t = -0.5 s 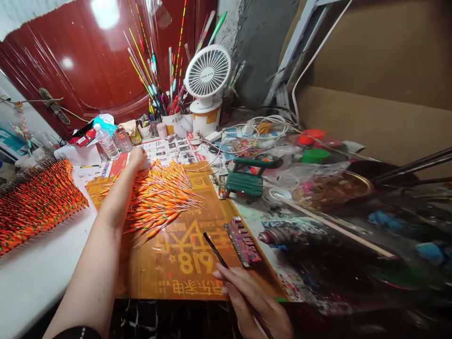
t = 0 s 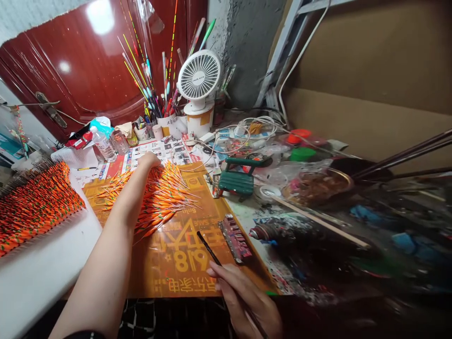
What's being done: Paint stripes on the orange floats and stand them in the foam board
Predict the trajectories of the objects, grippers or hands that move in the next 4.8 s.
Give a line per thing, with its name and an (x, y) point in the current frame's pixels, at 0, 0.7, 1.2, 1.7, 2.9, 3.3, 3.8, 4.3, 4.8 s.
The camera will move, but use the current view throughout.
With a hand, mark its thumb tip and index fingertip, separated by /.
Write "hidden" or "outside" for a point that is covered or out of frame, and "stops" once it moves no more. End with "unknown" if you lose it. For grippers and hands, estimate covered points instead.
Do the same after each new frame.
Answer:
thin dark paintbrush: (230, 282) (236, 295) (236, 296) (239, 298) outside hidden outside outside outside
orange float with green stripe: hidden hidden hidden hidden (158, 236) (225, 242) (224, 245) (221, 235) (218, 234)
left hand: (165, 158)/(159, 159) (142, 144)/(139, 128) (151, 212)/(161, 196) (152, 187)/(152, 186) (161, 246)/(168, 238) (225, 254)/(221, 247) (226, 257)/(220, 249) (219, 241)/(209, 238) (219, 240)/(206, 237)
right hand: (223, 281)/(211, 268) (221, 280)/(208, 266) (218, 278)/(207, 263) (218, 276)/(208, 260) outside/(322, 310) outside/(410, 310) (406, 292)/(366, 279) outside/(404, 301) outside/(406, 287)

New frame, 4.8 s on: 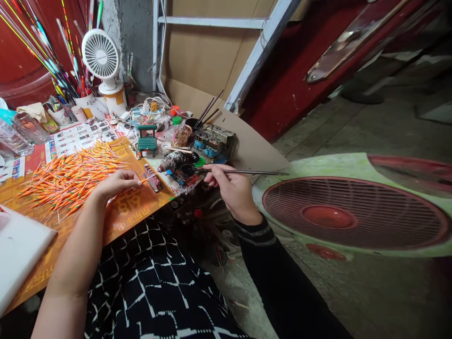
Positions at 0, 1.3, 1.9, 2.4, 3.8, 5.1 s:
thin dark paintbrush: (237, 171) (190, 204) (169, 207) (167, 209) (153, 224) (146, 225)
right hand: (213, 167)/(204, 169) (184, 203)/(176, 197) (166, 204)/(159, 199) (161, 206)/(155, 198) (148, 221)/(141, 211) (142, 222)/(134, 211)

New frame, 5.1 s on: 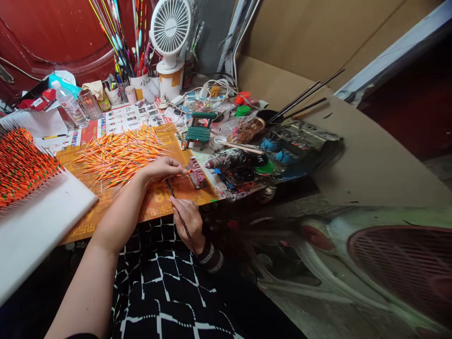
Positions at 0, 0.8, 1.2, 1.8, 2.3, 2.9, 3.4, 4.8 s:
thin dark paintbrush: (180, 215) (186, 217) (221, 192) (177, 192) (181, 201) (181, 203) (184, 207) (145, 263)
orange float with green stripe: (186, 171) (185, 171) (182, 176) (159, 263) (159, 263) (152, 258) (153, 260) outside
left hand: (189, 174)/(179, 178) (190, 174)/(175, 177) (181, 178)/(174, 180) (114, 198)/(106, 207) (149, 247)/(157, 243) (160, 246)/(159, 241) (160, 247)/(162, 243) (129, 279)/(127, 270)
right hand: (175, 210)/(171, 197) (181, 214)/(175, 203) (212, 184)/(208, 172) (172, 187)/(165, 182) (171, 195)/(165, 188) (171, 198)/(164, 189) (173, 203)/(165, 195) (142, 269)/(131, 276)

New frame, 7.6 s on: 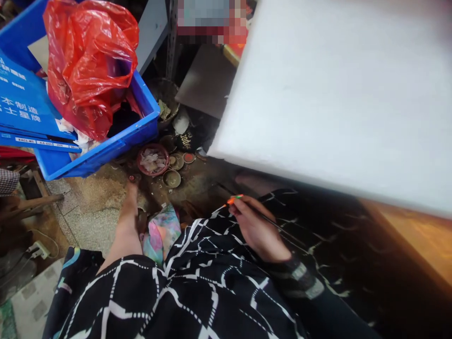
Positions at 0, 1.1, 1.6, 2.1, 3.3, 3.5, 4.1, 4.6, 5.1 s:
thin dark paintbrush: (254, 209) (251, 207) (252, 207) (252, 207) (252, 201) (276, 213) (299, 235) (314, 233) (316, 225)
orange float with green stripe: (232, 201) (232, 200) (231, 200) (232, 200) (233, 195) (240, 195) (260, 209) (278, 204) (281, 201)
crumpled white tissue: hidden hidden hidden hidden hidden hidden (231, 189) (258, 188) (254, 186)
right hand: (236, 201)/(236, 199) (233, 199)/(235, 198) (234, 199)/(235, 198) (233, 199)/(236, 198) (238, 193)/(237, 194) (246, 193)/(242, 195) (270, 209)/(263, 204) (290, 206)/(276, 203) (306, 202)/(284, 200)

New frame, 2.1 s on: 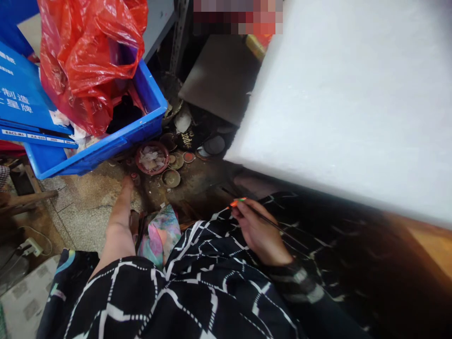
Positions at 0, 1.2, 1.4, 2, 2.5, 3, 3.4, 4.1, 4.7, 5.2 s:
thin dark paintbrush: (256, 211) (257, 205) (283, 219) (310, 246) (326, 243) (328, 235) (327, 242) (324, 233) (318, 232) (324, 237)
orange float with green stripe: (235, 203) (238, 198) (246, 199) (269, 216) (288, 211) (291, 208) (293, 208) (280, 199) (291, 201) (280, 202)
crumpled white tissue: hidden hidden hidden (235, 192) (268, 194) (263, 191) (273, 222) (262, 221) (262, 215) (259, 218)
right hand: (237, 203)/(239, 201) (243, 197)/(241, 197) (253, 198)/(248, 198) (282, 217)/(272, 211) (304, 215)/(286, 210) (322, 212)/(294, 207) (322, 212)/(294, 206) (321, 209)/(287, 200) (295, 204)/(284, 206) (305, 209)/(284, 203)

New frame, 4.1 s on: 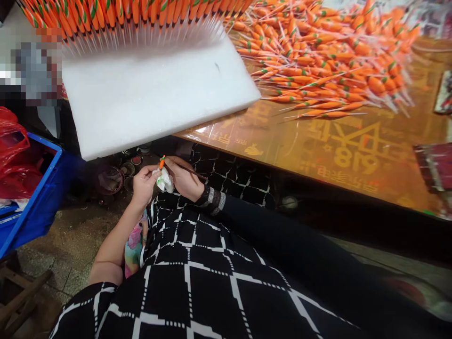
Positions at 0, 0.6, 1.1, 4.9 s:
thin dark paintbrush: (182, 167) (184, 168) (184, 169) outside
orange float with green stripe: (162, 164) (168, 161) (163, 165) outside
left hand: (162, 172)/(159, 168) (158, 172)/(163, 169) (161, 174)/(162, 169) (142, 173)/(139, 123)
right hand: (166, 159)/(164, 162) (162, 162)/(168, 166) (163, 163)/(164, 164) outside/(412, 214)

